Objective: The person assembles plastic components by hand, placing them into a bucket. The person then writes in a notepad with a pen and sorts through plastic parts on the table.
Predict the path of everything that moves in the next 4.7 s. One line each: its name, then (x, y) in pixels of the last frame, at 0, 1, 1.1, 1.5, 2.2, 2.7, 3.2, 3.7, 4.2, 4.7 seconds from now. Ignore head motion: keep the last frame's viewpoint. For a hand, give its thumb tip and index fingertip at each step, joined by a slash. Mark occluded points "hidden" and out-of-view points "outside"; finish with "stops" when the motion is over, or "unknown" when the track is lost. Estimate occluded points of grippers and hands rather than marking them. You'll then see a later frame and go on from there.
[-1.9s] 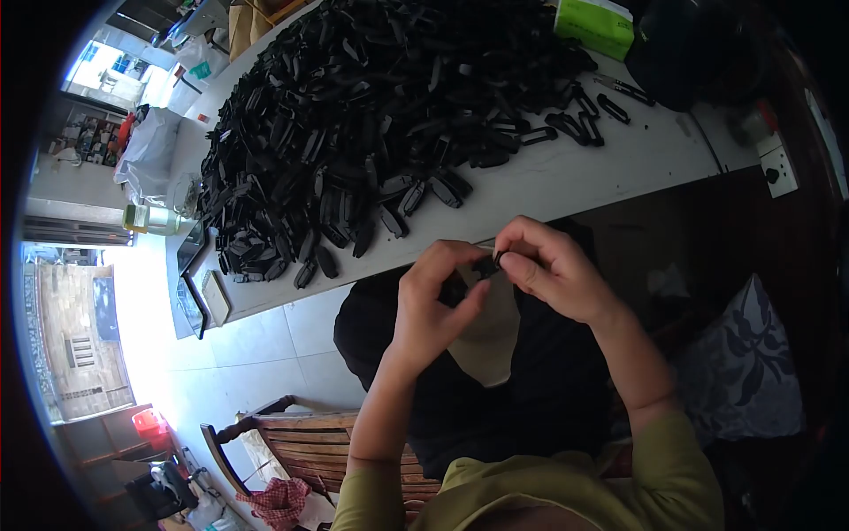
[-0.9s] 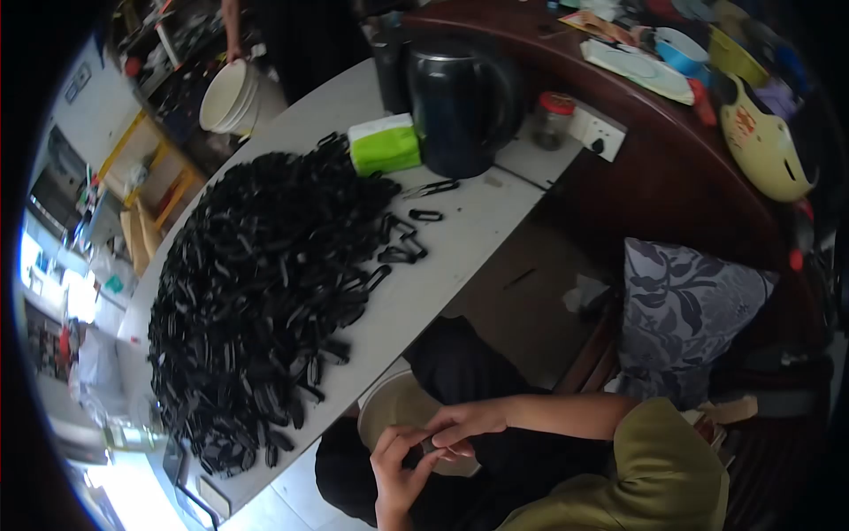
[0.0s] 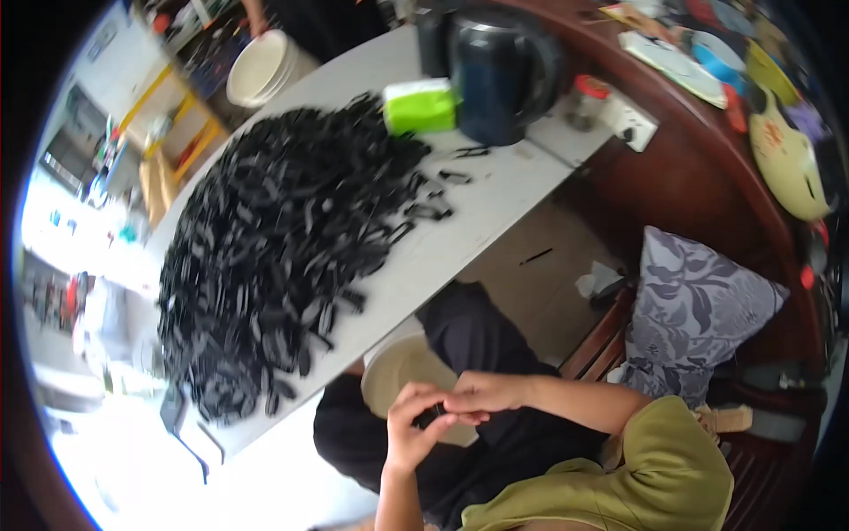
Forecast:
black plastic shell: hidden (325, 348) (329, 346) (337, 348) (387, 394) (407, 411) (434, 434) (427, 434) (429, 432) (432, 424)
black plastic loop frame: (422, 212) (424, 235) (430, 255) (438, 277) (406, 377) (422, 402) (440, 425) (434, 427) (437, 423) hidden
left hand: (454, 416)/(443, 397) (327, 361)/(318, 339) (331, 360)/(322, 341) (342, 358)/(331, 350) (419, 387)/(398, 376) (443, 411)/(422, 399) (453, 424)/(441, 416) (461, 427)/(444, 418) (456, 433)/(440, 419) (441, 427)/(433, 415)
right hand: (445, 394)/(467, 418) (419, 245)/(415, 224) (422, 266)/(419, 246) (437, 292)/(432, 278) (410, 377)/(410, 380) (436, 411)/(450, 417) (451, 426)/(465, 431) (438, 421)/(468, 436) (439, 416)/(459, 430) (444, 366)/(455, 363)

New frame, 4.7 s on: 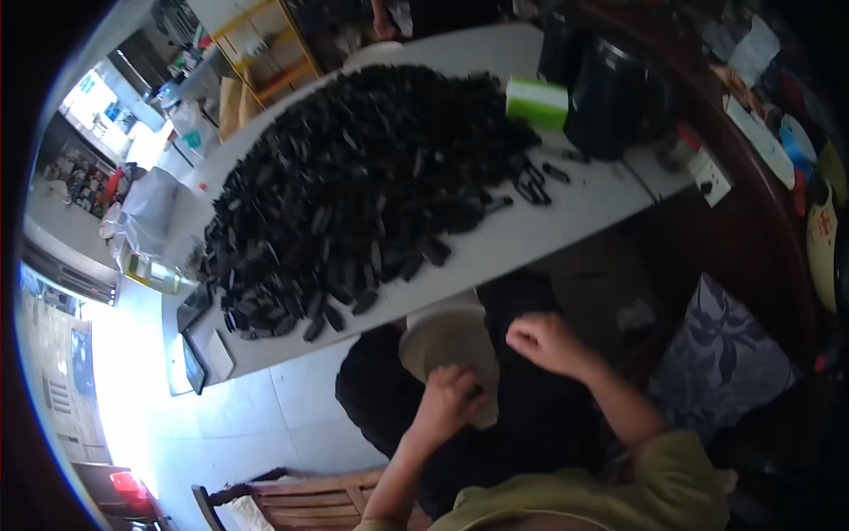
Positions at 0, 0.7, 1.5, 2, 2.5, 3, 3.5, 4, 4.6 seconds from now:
black plastic shell: hidden hidden hidden (456, 354) (481, 392) (499, 414) (484, 425) (476, 423) (484, 424)
black plastic loop frame: hidden (525, 190) (576, 288) (507, 348) (493, 390) (508, 414) hidden hidden hidden
left hand: (480, 397)/(477, 383) (451, 362)/(450, 348) (415, 272)/(415, 257) (475, 354)/(467, 341) (487, 399)/(484, 384) (509, 424)/(507, 402) (505, 422)/(497, 413) (493, 412)/(489, 417) (510, 422)/(498, 414)
right hand: (509, 337)/(518, 337) (524, 209)/(528, 200) (554, 291)/(555, 283) (518, 343)/(497, 337) (498, 397)/(498, 403) (512, 412)/(514, 429) (500, 432)/(505, 449) (494, 432)/(492, 448) (497, 426)/(496, 445)

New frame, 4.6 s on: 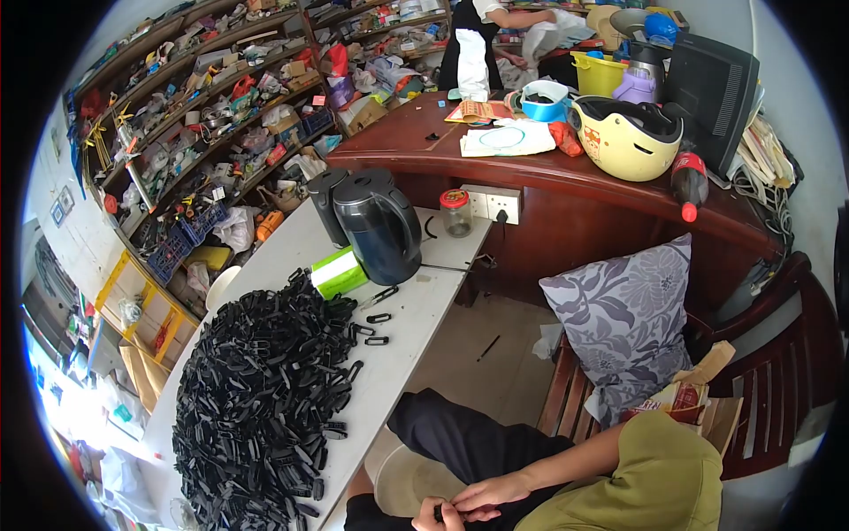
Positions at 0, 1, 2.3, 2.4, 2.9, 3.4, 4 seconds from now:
black plastic shell: hidden hidden (339, 443) (334, 442) (360, 466) (383, 460) (373, 469)
black plastic loop frame: hidden hidden (382, 350) (384, 367) (366, 449) (388, 454) (378, 461)
left hand: (447, 500)/(444, 500) (450, 511)/(436, 497) (343, 441)/(331, 437) (343, 444)/(330, 441) (375, 460)/(358, 450) (396, 465)/(370, 451) (388, 463)/(372, 451)
right hand: (453, 508)/(467, 519) (451, 501)/(435, 515) (388, 349)/(386, 351) (387, 359)/(379, 365) (365, 441)/(380, 449) (386, 453)/(367, 467) (375, 446)/(393, 462)

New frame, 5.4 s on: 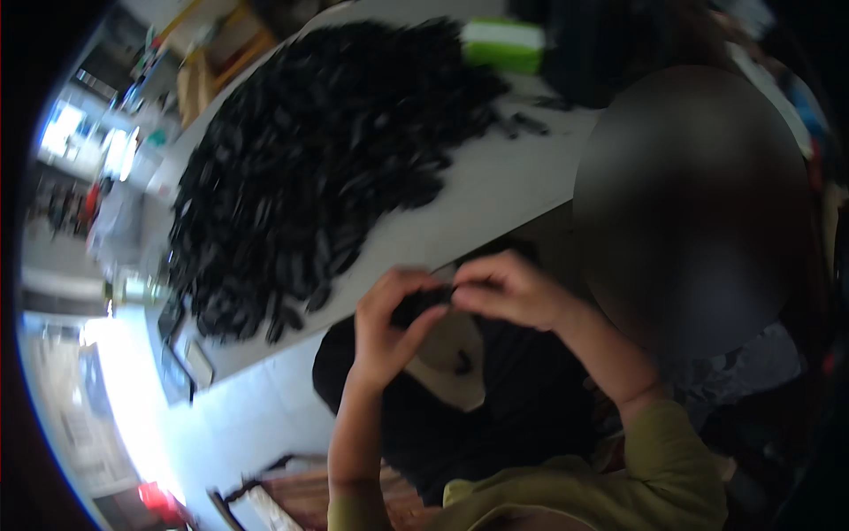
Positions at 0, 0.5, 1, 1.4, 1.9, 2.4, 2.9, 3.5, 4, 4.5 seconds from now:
black plastic shell: (419, 304) (442, 361) (456, 353) (449, 352) hidden hidden hidden hidden hidden hidden
black plastic loop frame: (454, 288) (463, 354) (471, 348) (460, 348) hidden hidden hidden hidden hidden hidden
black plastic shell: hidden hidden hidden hidden hidden hidden (347, 269) (435, 331) (425, 362) (436, 398)
black plastic loop frame: (531, 123) (531, 123) (531, 123) (531, 123) (526, 122) (540, 186) (508, 277) (477, 322) (476, 361) (459, 398)
left hand: (444, 313)/(434, 285) (463, 362)/(461, 343) (486, 360)/(463, 334) (467, 358)/(457, 337) (435, 355)/(427, 338) (349, 318)/(343, 307) (350, 283)/(340, 268) (445, 338)/(436, 315) (441, 360)/(429, 341) (463, 399)/(446, 389)
right hand: (457, 298)/(454, 307) (466, 351)/(463, 353) (484, 330)/(486, 366) (487, 280)/(478, 302) (535, 149)/(532, 125) (521, 184)/(529, 182) (488, 278)/(497, 267) (461, 323)/(471, 307) (458, 366)/(473, 366) (467, 396)/(470, 400)

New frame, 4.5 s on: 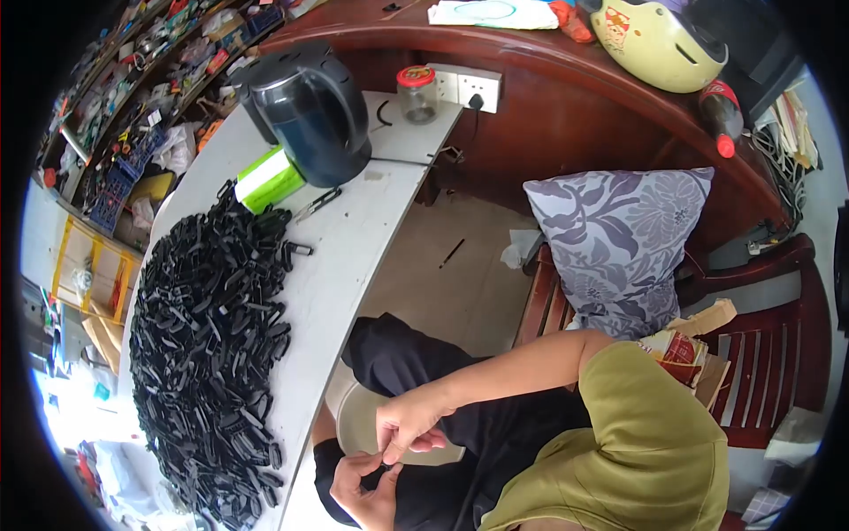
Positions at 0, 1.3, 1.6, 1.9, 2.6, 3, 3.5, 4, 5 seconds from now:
black plastic shell: (374, 475) (318, 478) (319, 499) hidden hidden hidden hidden hidden hidden
black plastic shell: hidden (271, 457) (271, 457) (271, 457) (288, 465) (311, 471) (364, 479) (383, 472) hidden
black plastic loop frame: hidden hidden hidden (271, 322) (314, 350) (309, 449) (367, 462) (390, 464) hidden
left hand: (399, 464)/(375, 465) (321, 476)/(311, 468) (312, 484)/(304, 485) (284, 474)/(269, 472) (293, 463)/(276, 459) (321, 461)/(297, 451) (377, 477)/(356, 462) (404, 467)/(380, 457) (270, 435)/(256, 424)
right hand: (389, 462)/(403, 462) (324, 372)/(328, 371) (283, 341)/(271, 334) (284, 324)/(273, 317) (312, 347)/(306, 352) (310, 451)/(330, 451) (375, 465)/(371, 468) (385, 461)/(390, 475) (277, 322)/(271, 314)

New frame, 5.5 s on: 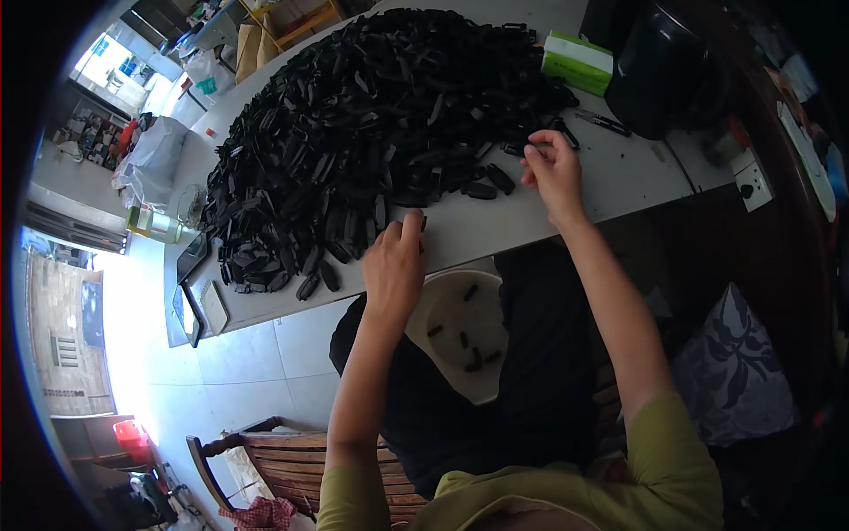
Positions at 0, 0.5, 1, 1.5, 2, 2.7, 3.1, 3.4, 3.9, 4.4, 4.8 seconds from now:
small white spiral notepad: (214, 307) (214, 307) (214, 307) (214, 307) (214, 307) (204, 275) (205, 264) (203, 262) (213, 287) (256, 371) (421, 364)
black plastic shell: (421, 228) (440, 266) (463, 312) (476, 330) hidden hidden hidden hidden hidden hidden hidden
black plastic loop frame: (533, 150) (470, 251) (477, 305) (492, 327) hidden hidden hidden hidden hidden hidden hidden
left hand: (415, 245)/(414, 229) (456, 272)/(447, 248) (462, 322)/(469, 297) (485, 349)/(480, 318) (236, 306)/(218, 297) (218, 279)/(201, 278) (215, 266)/(190, 259) (212, 266)/(192, 259) (220, 285)/(198, 279) (283, 369)/(241, 360) (429, 424)/(387, 386)
right hand: (526, 147)/(529, 142) (481, 249)/(471, 255) (481, 307)/(506, 320) (501, 311)/(483, 319) (483, 328)/(479, 315) (497, 330)/(497, 318) (494, 323)/(492, 312) (495, 317)/(493, 309) (498, 323)/(496, 315) (482, 337)/(476, 328) (433, 397)/(430, 369)

